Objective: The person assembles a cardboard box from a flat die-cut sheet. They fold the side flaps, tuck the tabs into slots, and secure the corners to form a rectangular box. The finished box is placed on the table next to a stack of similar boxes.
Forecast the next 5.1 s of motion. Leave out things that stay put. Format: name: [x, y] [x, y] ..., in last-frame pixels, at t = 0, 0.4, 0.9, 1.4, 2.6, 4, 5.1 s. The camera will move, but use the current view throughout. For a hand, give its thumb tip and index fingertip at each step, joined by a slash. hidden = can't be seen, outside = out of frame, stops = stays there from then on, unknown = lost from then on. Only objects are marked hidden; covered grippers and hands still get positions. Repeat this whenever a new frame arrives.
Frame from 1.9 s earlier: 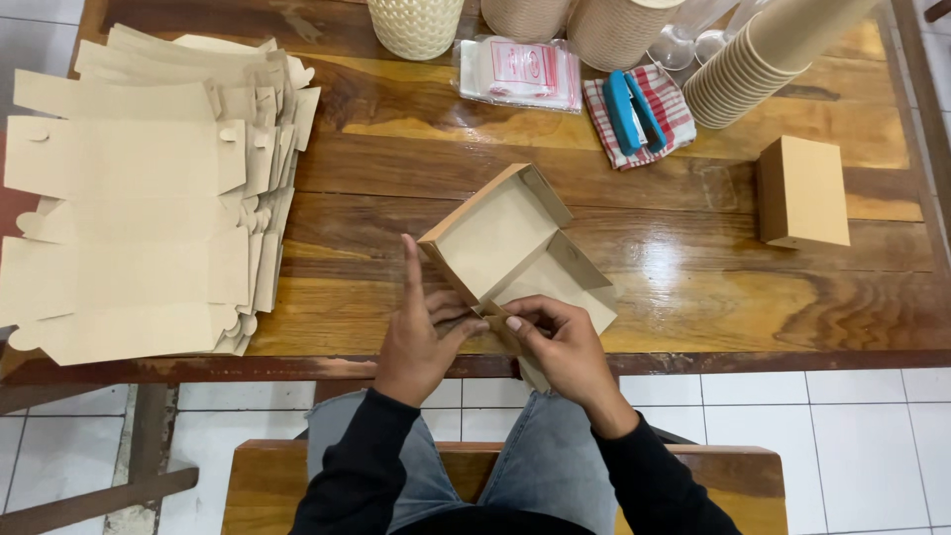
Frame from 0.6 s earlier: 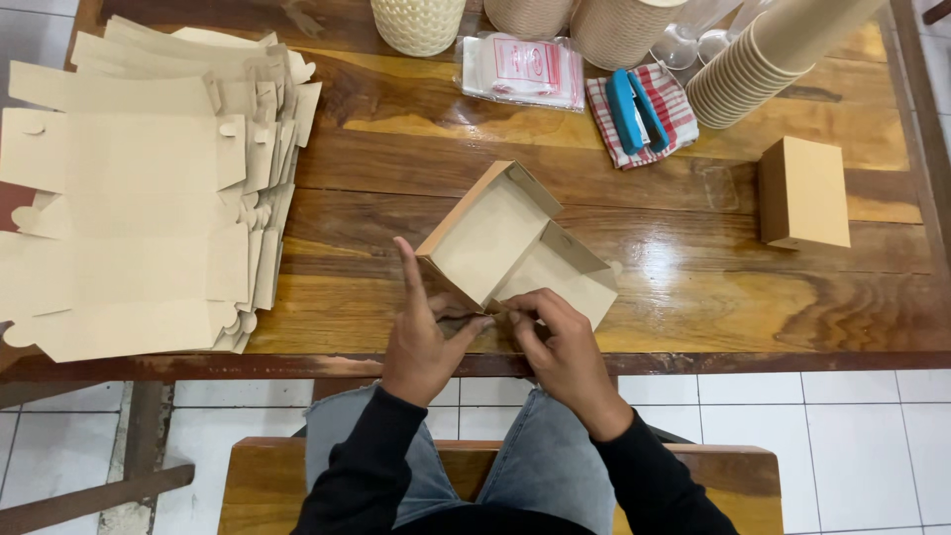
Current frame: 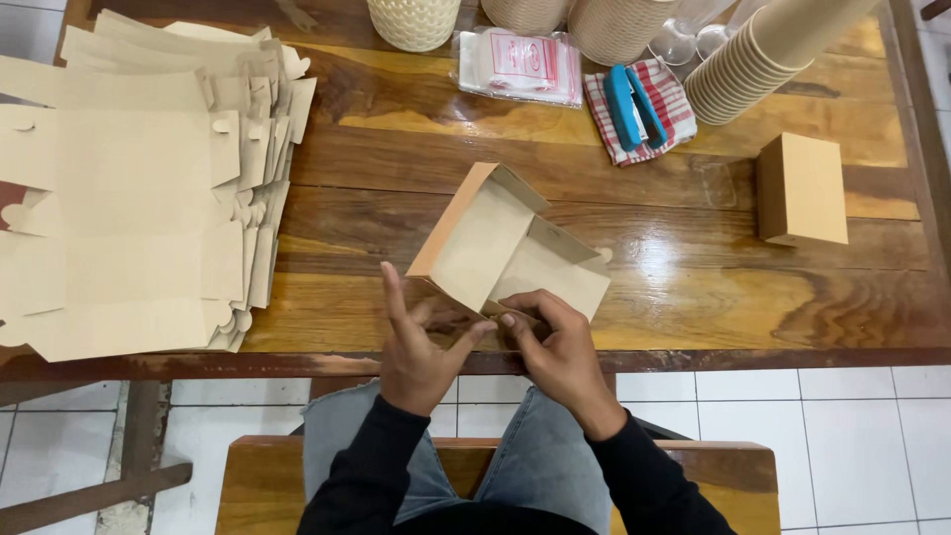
brown cardboard box: [508, 256] [508, 255] [509, 252] [512, 252] [509, 250] [506, 256] [483, 254]
left hand: [491, 328]/[382, 269] [486, 326]/[381, 256] [486, 323]/[376, 252] [478, 320]/[380, 250] [486, 317]/[380, 251] [526, 309]/[535, 303] [523, 303]/[509, 231]
right hand: [505, 316]/[501, 305] [504, 321]/[503, 304] [500, 326]/[500, 310] [493, 335]/[492, 308] [490, 335]/[496, 295] [580, 326]/[577, 310] [560, 319]/[565, 271]

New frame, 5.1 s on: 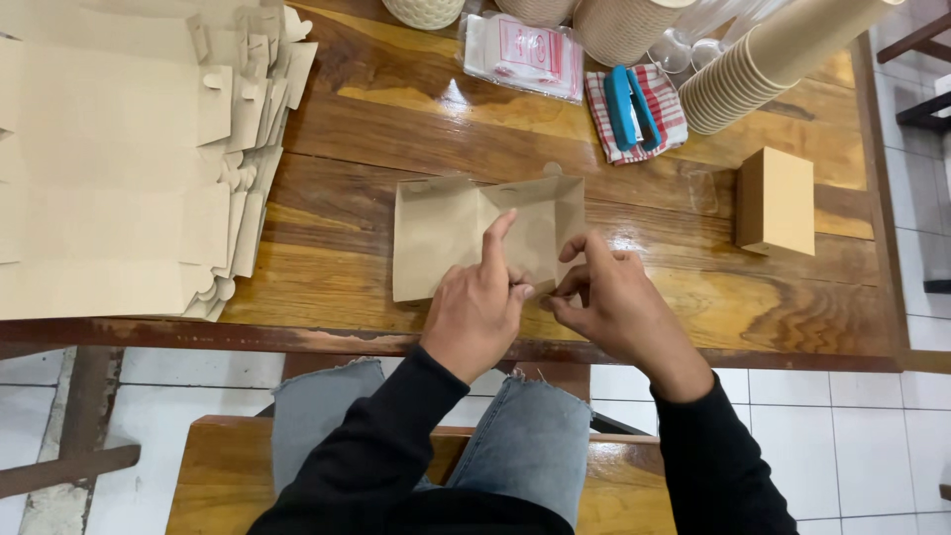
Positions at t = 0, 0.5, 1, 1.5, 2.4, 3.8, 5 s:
left hand: [522, 288]/[514, 215] [530, 290]/[503, 196] [528, 287]/[514, 195] [533, 293]/[537, 205] [536, 311]/[553, 211] [483, 289]/[566, 223] [500, 284]/[519, 269]
right hand: [554, 307]/[562, 260] [556, 302]/[566, 273] [551, 296]/[562, 277] [562, 299]/[567, 261] [565, 292]/[582, 252] [548, 304]/[549, 295] [559, 273]/[565, 254]

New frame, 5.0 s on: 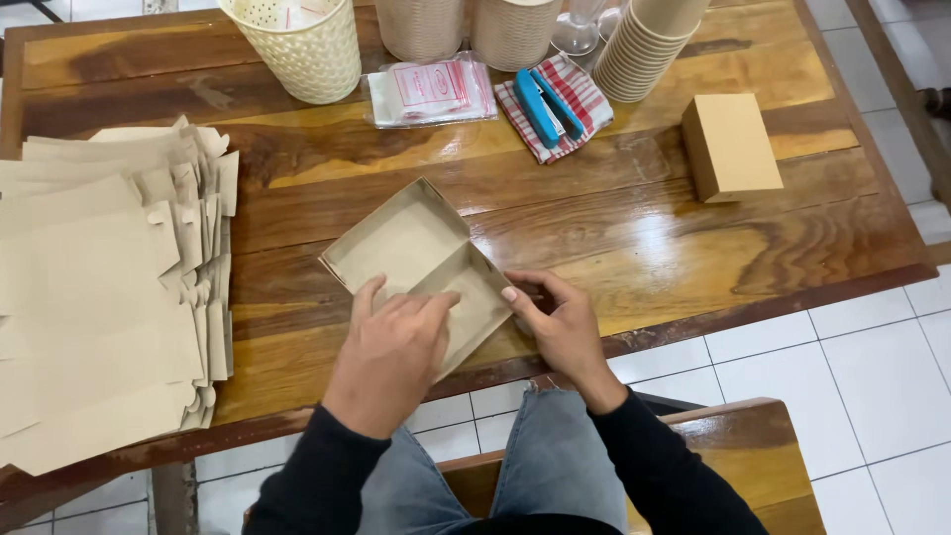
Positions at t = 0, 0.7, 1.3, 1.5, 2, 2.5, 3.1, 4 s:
brown cardboard box: [422, 276] [392, 273] [383, 276] [376, 276] [382, 276] stops
left hand: [441, 322]/[458, 302] [461, 307]/[431, 274] [435, 312]/[402, 268] [430, 310]/[393, 267] [449, 314]/[423, 277] [444, 315]/[449, 304] [440, 316]/[414, 282] [448, 313]/[418, 270]
right hand: [506, 290]/[509, 269] [471, 352]/[472, 316] [458, 352]/[453, 331] [460, 356]/[459, 335] [460, 356]/[452, 336] [464, 361]/[453, 337] [466, 363]/[452, 342] [465, 356]/[454, 345]

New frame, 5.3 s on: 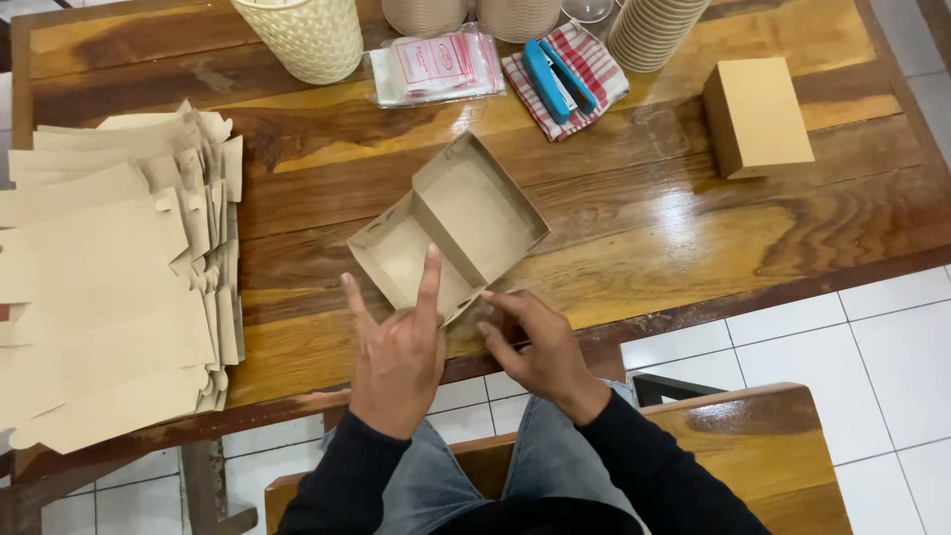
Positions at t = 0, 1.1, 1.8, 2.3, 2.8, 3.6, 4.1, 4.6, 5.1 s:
brown cardboard box: [449, 230] [447, 224] [450, 219] [439, 228] [429, 222] [426, 221] [434, 220] [437, 244] [439, 259]
left hand: [432, 328]/[433, 248] [441, 317]/[422, 248] [438, 309]/[428, 248] [465, 324]/[438, 253] [382, 303]/[365, 248] [377, 264]/[334, 205] [365, 184]/[292, 131] [371, 260]/[359, 185] [370, 294]/[387, 260]
right hand: [481, 327]/[482, 299] [486, 287]/[479, 285] [482, 294]/[471, 296] [482, 296]/[472, 300] [501, 280]/[523, 265] [481, 249]/[507, 266] [477, 249]/[509, 266] [502, 248]/[493, 175] [515, 277]/[482, 226]

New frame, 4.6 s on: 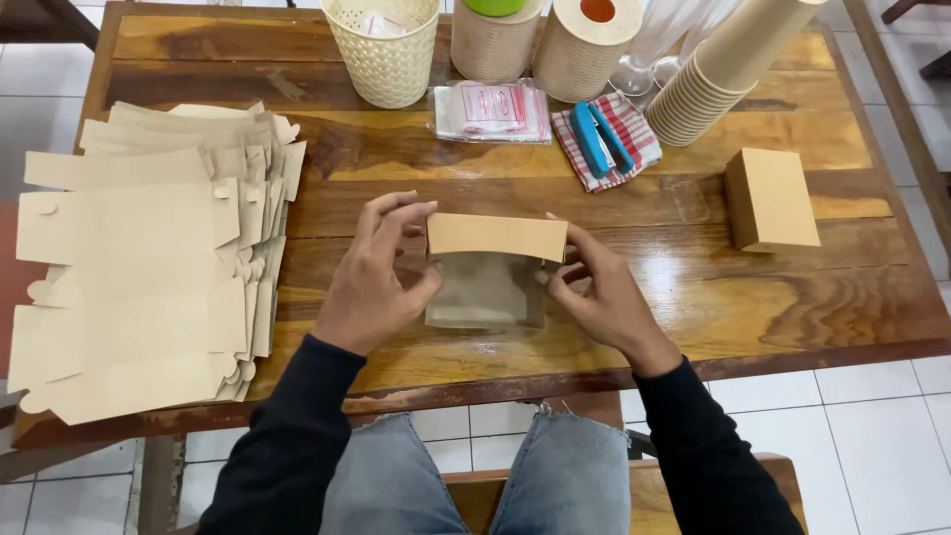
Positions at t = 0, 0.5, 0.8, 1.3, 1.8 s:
brown cardboard box: [490, 267] [489, 282] [483, 289] [488, 298] [463, 286]
left hand: [428, 274]/[433, 203] [416, 306]/[441, 276] [414, 321]/[435, 294] [467, 359]/[439, 297] [455, 349]/[429, 297]
right hand: [547, 280]/[549, 214] [557, 309]/[534, 257] [526, 347]/[549, 254] [534, 286]/[553, 243] [473, 379]/[485, 258]

